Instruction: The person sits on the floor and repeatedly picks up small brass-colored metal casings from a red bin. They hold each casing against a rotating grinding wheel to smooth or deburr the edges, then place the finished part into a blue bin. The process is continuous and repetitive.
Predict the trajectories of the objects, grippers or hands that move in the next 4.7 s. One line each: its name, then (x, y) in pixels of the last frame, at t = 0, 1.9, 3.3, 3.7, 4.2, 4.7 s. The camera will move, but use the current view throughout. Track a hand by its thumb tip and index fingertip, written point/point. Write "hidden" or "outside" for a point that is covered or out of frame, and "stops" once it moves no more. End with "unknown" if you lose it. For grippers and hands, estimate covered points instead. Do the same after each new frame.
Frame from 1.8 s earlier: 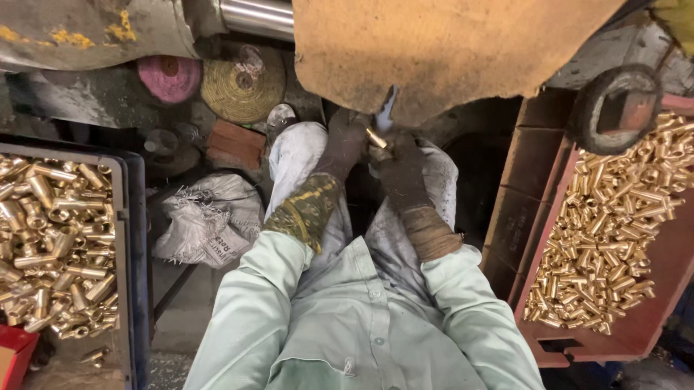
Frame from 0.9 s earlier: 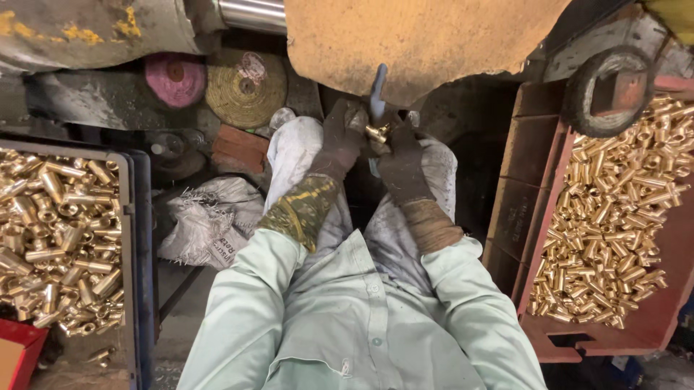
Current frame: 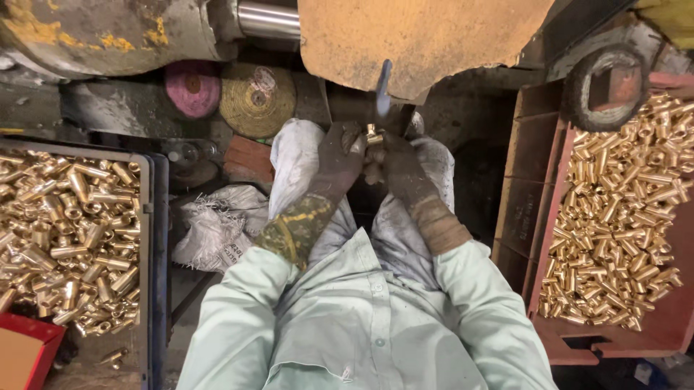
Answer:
reddish-brown polishing compound bar: (622, 83) (598, 100) (389, 156) (579, 125) (612, 123) (612, 123)
left hand: (364, 136)/(355, 128) (268, 93)/(259, 83) (371, 143)/(380, 149) (332, 192)/(345, 191) (337, 201)/(346, 200) (352, 199)/(359, 197)
right hand: (371, 150)/(364, 145) (560, 134)/(577, 118) (374, 162)/(393, 147) (542, 123)/(609, 104) (565, 224)/(608, 215) (589, 252)/(619, 242)

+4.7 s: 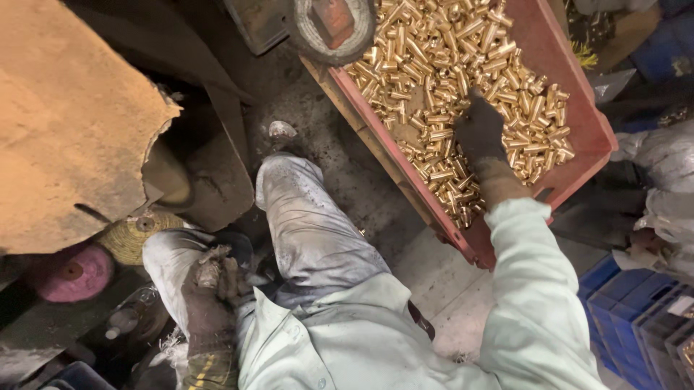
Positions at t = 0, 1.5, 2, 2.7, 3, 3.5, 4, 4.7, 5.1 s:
brass tee fitting: hidden (224, 233) (215, 199) (246, 200) (217, 195) (234, 207) (228, 201) (234, 198) (237, 197)
left hand: (212, 262)/(223, 251) (204, 241)/(209, 229) (209, 203)/(206, 200) (256, 205)/(204, 177) (205, 202)/(208, 200) (211, 202)/(215, 197) (212, 195)/(220, 194) (216, 201)/(224, 206) (257, 199)/(256, 201)
right hand: (459, 115)/(472, 87) (230, 245)/(213, 225) (210, 204)/(200, 189) (257, 198)/(259, 196) (220, 202)/(213, 194) (229, 201)/(232, 202) (232, 215)/(228, 211) (255, 203)/(251, 196) (255, 203)/(265, 201)

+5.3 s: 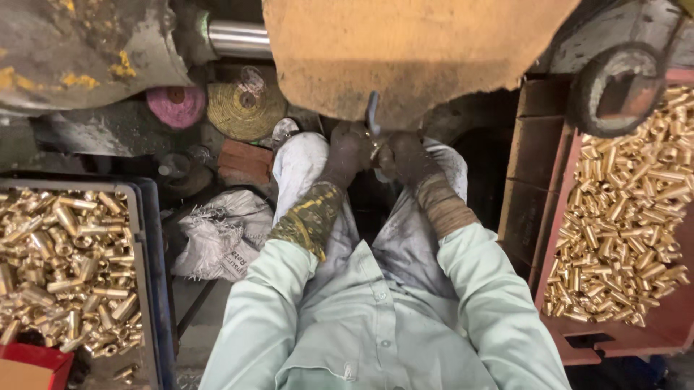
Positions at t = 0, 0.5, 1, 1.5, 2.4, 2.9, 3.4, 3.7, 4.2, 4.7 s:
brass tee fitting: (370, 135) (372, 138) (380, 145) (348, 206) (363, 161) (363, 197) (391, 213) (382, 177) (378, 123) (372, 134)
reddish-brown polishing compound bar: (639, 96) (639, 96) (639, 96) (536, 120) (392, 152) (620, 78) (649, 73) stops
left hand: (372, 140)/(366, 141) (359, 128)/(364, 133) (376, 145)/(371, 146) (333, 213)/(345, 203) (339, 160)/(357, 161) (344, 199)/(354, 187) (390, 209)/(390, 192) (365, 153)/(367, 142) (367, 98)/(366, 86) (368, 129)/(369, 114)
right hand: (382, 152)/(386, 146) (376, 148)/(375, 138) (391, 154)/(392, 141) (624, 83)/(692, 65) (376, 152)/(397, 126) (591, 73)/(664, 48) (411, 196)/(399, 187) (400, 183)/(396, 166) (395, 131)/(393, 123) (391, 157)/(394, 158)

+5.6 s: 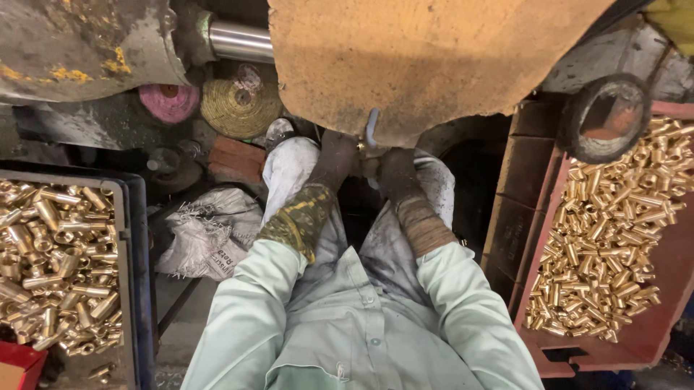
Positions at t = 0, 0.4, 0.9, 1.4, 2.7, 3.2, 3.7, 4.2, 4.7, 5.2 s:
brass tee fitting: (361, 144) (367, 186) (377, 148) (375, 146) (369, 201) (367, 145) (374, 152) (363, 144) (365, 140) (376, 207)
left hand: (356, 132)/(360, 124) (359, 158)/(363, 162) (361, 127)/(369, 133) (365, 132)/(376, 148) (354, 190)/(362, 175) (359, 132)/(365, 132) (360, 138)/(355, 129) (355, 134)/(359, 136) (357, 132)/(359, 135) (358, 211)/(359, 199)
right hand: (379, 172)/(382, 173) (386, 194)/(380, 175) (385, 163)/(384, 145) (389, 153)/(384, 155) (357, 229)/(355, 185) (364, 160)/(367, 154) (364, 161)/(372, 152) (359, 159)/(363, 160) (361, 153)/(362, 156) (369, 219)/(370, 195)

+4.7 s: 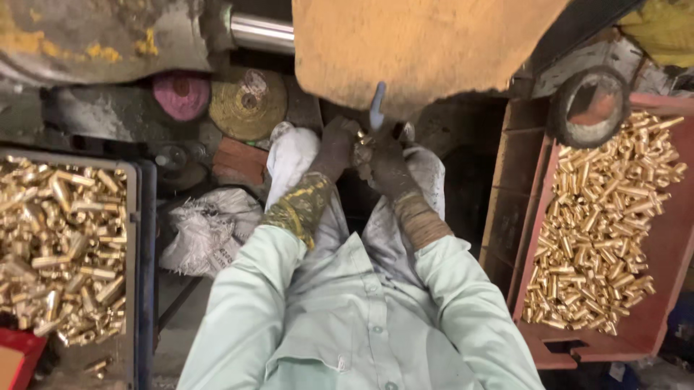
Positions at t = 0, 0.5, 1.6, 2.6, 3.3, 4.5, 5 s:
brass tee fitting: (361, 136) (374, 198) (367, 145) (365, 143) (361, 152) (278, 170) hidden
left hand: (353, 130)/(355, 133) (357, 202)/(357, 191) (355, 129)/(359, 131) (351, 129)/(355, 129) (348, 153)/(343, 144) (251, 185)/(247, 179) (17, 185)/(0, 185)
right hand: (358, 148)/(359, 152) (367, 208)/(368, 187) (367, 155)/(372, 154) (364, 152)/(369, 136) (360, 165)/(354, 160) (372, 198)/(367, 183) (495, 128)/(515, 118)

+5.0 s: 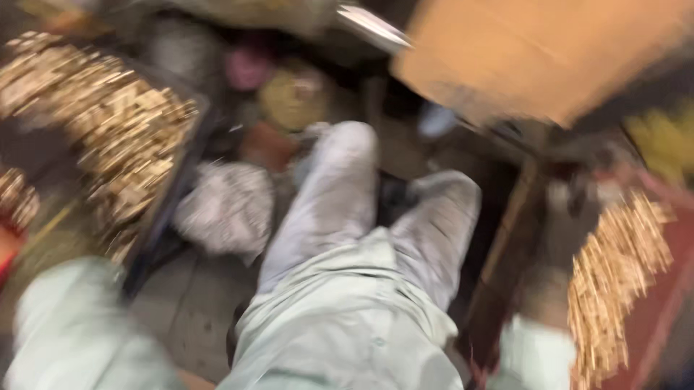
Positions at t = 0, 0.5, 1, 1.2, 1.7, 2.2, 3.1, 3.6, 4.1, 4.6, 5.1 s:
brass tee fitting: hidden hidden hidden hidden hidden hidden hidden (476, 257) (435, 217) (433, 170) (412, 177)
reddish-brown polishing compound bar: hidden (628, 200) (429, 178) (424, 163) (543, 193) (633, 204) stops
right hand: (552, 189)/(571, 186) (604, 193)/(633, 188) (427, 184)/(433, 167) (416, 176)/(426, 163) (567, 182)/(554, 182) (627, 269)/(657, 265) (559, 228)/(577, 236) (469, 263)/(523, 221) (421, 229)/(430, 205) (433, 174)/(443, 158) (418, 177)/(414, 181)

